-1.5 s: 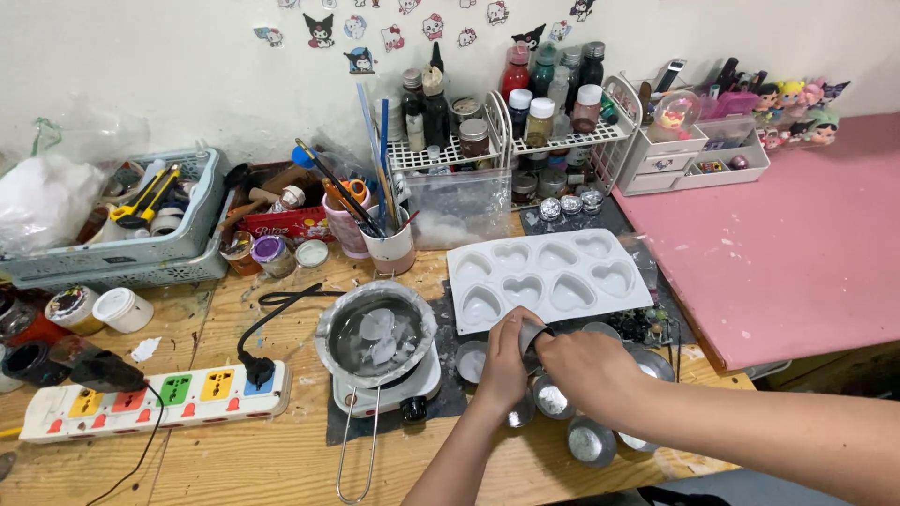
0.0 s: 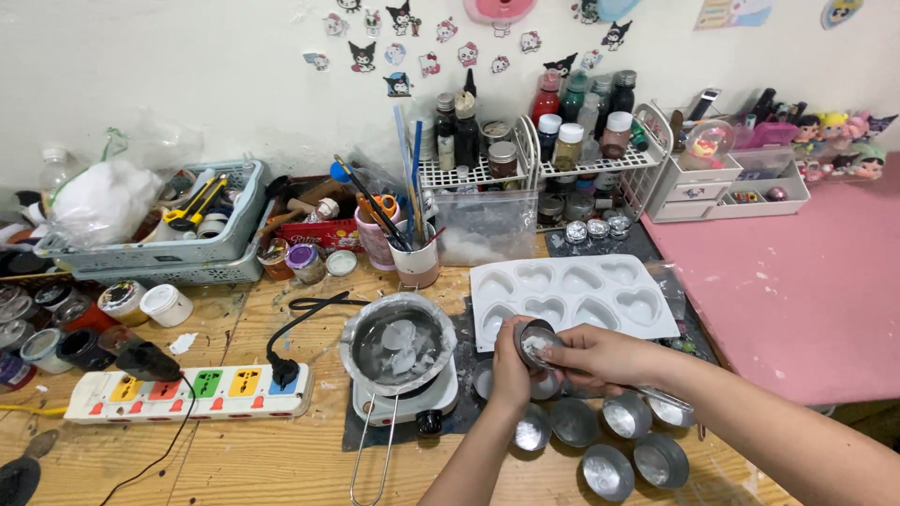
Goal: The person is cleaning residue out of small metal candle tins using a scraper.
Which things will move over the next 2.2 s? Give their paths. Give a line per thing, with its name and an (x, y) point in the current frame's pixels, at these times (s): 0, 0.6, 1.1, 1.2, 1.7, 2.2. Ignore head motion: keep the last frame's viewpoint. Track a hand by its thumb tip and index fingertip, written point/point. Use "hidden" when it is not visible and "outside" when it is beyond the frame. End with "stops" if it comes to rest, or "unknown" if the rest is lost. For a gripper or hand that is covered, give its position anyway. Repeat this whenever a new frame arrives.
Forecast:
metal spoon scraper: (548, 351) (428, 315) (557, 317) (563, 323) (566, 334) (569, 349)
left hand: (506, 321)/(538, 329) (527, 330)/(543, 349) (512, 320)/(551, 336) (508, 316)/(546, 330) (509, 316)/(538, 319) (525, 314)/(558, 330)
right hand: (545, 350)/(561, 377) (425, 343)/(453, 301) (566, 332)/(559, 324) (579, 335)/(571, 327) (586, 343)/(579, 328) (591, 358)/(583, 337)

